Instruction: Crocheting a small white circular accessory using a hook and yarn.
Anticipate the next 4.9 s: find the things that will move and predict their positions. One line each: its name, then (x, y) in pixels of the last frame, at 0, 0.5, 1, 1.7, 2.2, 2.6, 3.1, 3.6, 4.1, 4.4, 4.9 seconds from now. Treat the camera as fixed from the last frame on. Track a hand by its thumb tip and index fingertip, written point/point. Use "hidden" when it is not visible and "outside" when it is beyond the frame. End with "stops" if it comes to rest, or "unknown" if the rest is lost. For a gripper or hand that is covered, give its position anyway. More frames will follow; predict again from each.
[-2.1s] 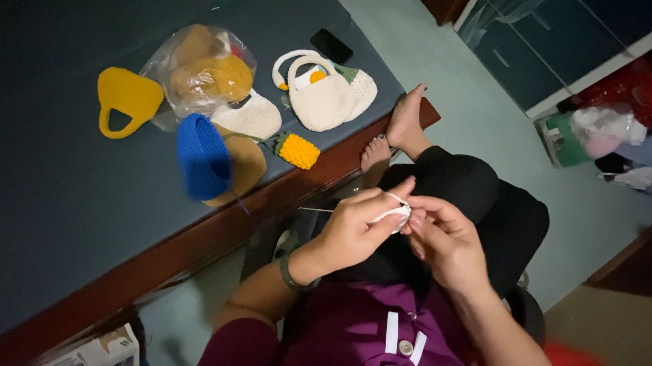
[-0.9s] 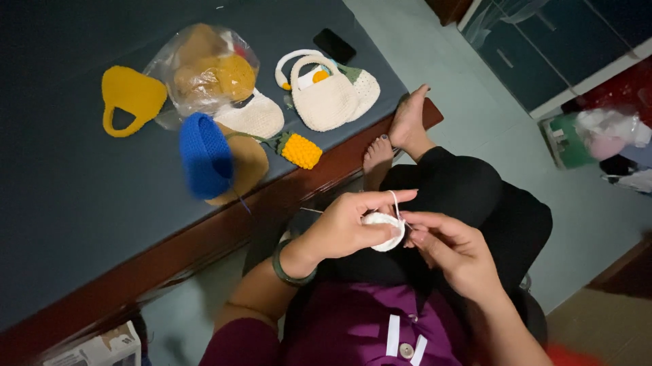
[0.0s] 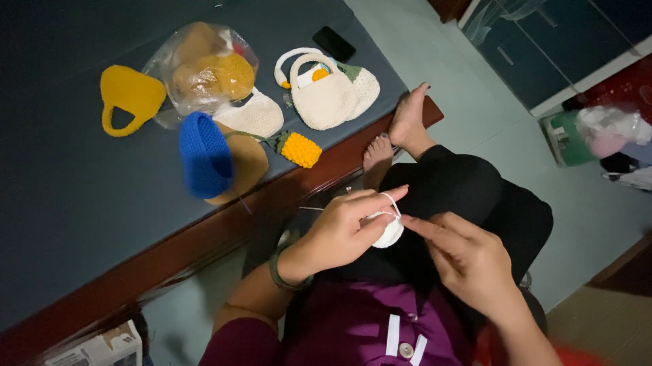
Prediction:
small white circular crochet piece with yarn: (388, 231) (394, 209) (385, 212) (389, 225) (388, 217) (383, 218) (381, 224) (378, 226) (391, 233) (394, 237) (388, 240)
left hand: (386, 222)/(396, 214) (396, 210)/(404, 188) (392, 211)/(399, 190) (399, 220)/(410, 195) (403, 214)/(402, 209) (393, 222)/(402, 208) (387, 230)/(389, 223) (384, 229)/(411, 199) (396, 230)/(406, 211) (399, 233)/(412, 208) (391, 223)/(411, 204)
right hand: (433, 245)/(406, 220) (421, 226)/(412, 207) (426, 224)/(406, 206) (421, 227)/(405, 206) (412, 220)/(418, 204) (420, 228)/(426, 211) (425, 238)/(419, 216) (428, 242)/(420, 233) (424, 235)/(413, 216) (422, 234)/(410, 219) (431, 240)/(412, 224)

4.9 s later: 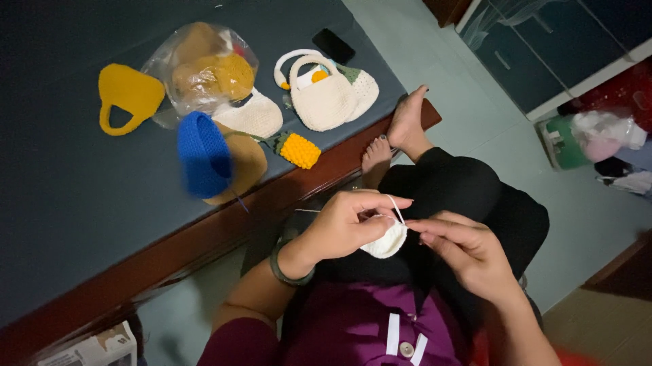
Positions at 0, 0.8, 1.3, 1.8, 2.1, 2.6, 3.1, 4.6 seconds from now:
small white circular crochet piece with yarn: (386, 240) (396, 211) (383, 213) (384, 221) (390, 213) (377, 215) (379, 223) (389, 230)
thin metal crochet hook: (418, 234) (412, 212) (411, 217) (409, 222) (413, 209) (409, 217) (414, 228) hidden
left hand: (388, 224)/(408, 204) (402, 211)/(410, 197) (383, 215)/(401, 190) (393, 221)/(408, 198) (403, 215)/(408, 205) (388, 221)/(401, 187) (384, 230)/(408, 199) (388, 221)/(406, 204)
right hand: (428, 241)/(409, 225) (416, 222)/(411, 211) (419, 237)/(404, 213) (416, 231)/(403, 212) (414, 219)/(417, 200) (416, 225)/(414, 220) (425, 235)/(414, 222) (435, 247)/(407, 220)

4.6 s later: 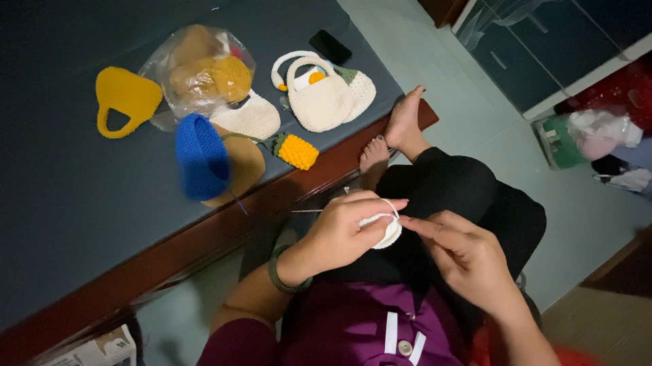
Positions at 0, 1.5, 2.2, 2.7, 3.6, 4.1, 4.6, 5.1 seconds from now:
small white circular crochet piece with yarn: (385, 231) (383, 215) (378, 213) (372, 215) (382, 229) (385, 222) (380, 207) (393, 229)
left hand: (384, 222)/(402, 205) (391, 218)/(401, 193) (393, 220)/(402, 191) (382, 227)/(400, 188) (388, 220)/(406, 198) (389, 210)/(409, 190) (399, 202)/(404, 196) (409, 226)/(409, 209)
right hand: (431, 248)/(403, 221) (421, 229)/(408, 208) (410, 223)/(417, 207) (416, 231)/(421, 208) (419, 234)/(406, 220) (432, 225)/(408, 214) (426, 210)/(407, 202) (418, 224)/(415, 209)

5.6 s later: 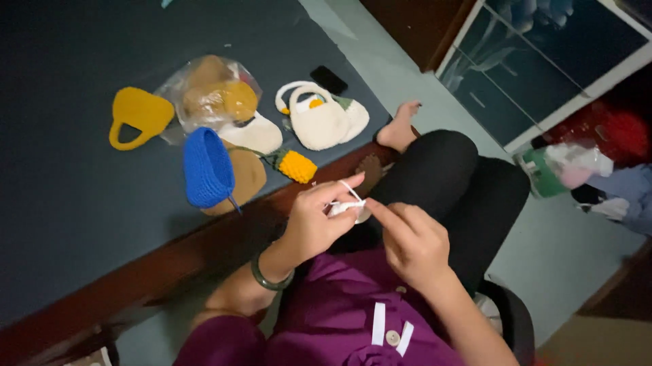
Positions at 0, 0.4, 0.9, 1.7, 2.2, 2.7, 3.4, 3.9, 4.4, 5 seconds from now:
small white circular crochet piece with yarn: (350, 209) (338, 205) (354, 214) (344, 215) (346, 226) (353, 232) (350, 232) (359, 217) (363, 209) (351, 209)
thin metal crochet hook: (377, 208) (373, 210) (368, 212) (373, 217) (376, 234) (374, 230) hidden hidden (381, 209) (378, 217)
left hand: (357, 210)/(364, 181) (348, 200)/(355, 198) (358, 212)/(374, 201) (351, 220)/(367, 182) (354, 233)/(377, 200) (358, 233)/(375, 194) (355, 225)/(375, 193) (364, 209)/(376, 189) (370, 207)/(373, 183) (360, 211)/(371, 188)
right hand: (387, 217)/(370, 202) (377, 220)/(359, 203) (374, 217)/(366, 203) (376, 223)/(383, 204) (383, 239)/(376, 220) (379, 234)/(372, 216) (391, 236)/(370, 226) (390, 225)/(372, 212) (385, 218)/(379, 205) (387, 226)/(370, 211)

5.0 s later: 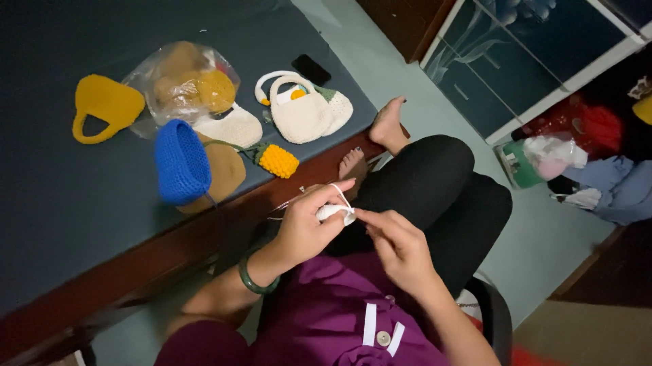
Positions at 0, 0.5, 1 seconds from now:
small white circular crochet piece with yarn: (337, 212) (345, 223) (343, 223)
left hand: (347, 214)/(357, 190) (358, 223)/(371, 201) (355, 227)/(361, 190)
right hand: (374, 228)/(357, 213) (369, 230)/(358, 213) (372, 226)/(377, 208)

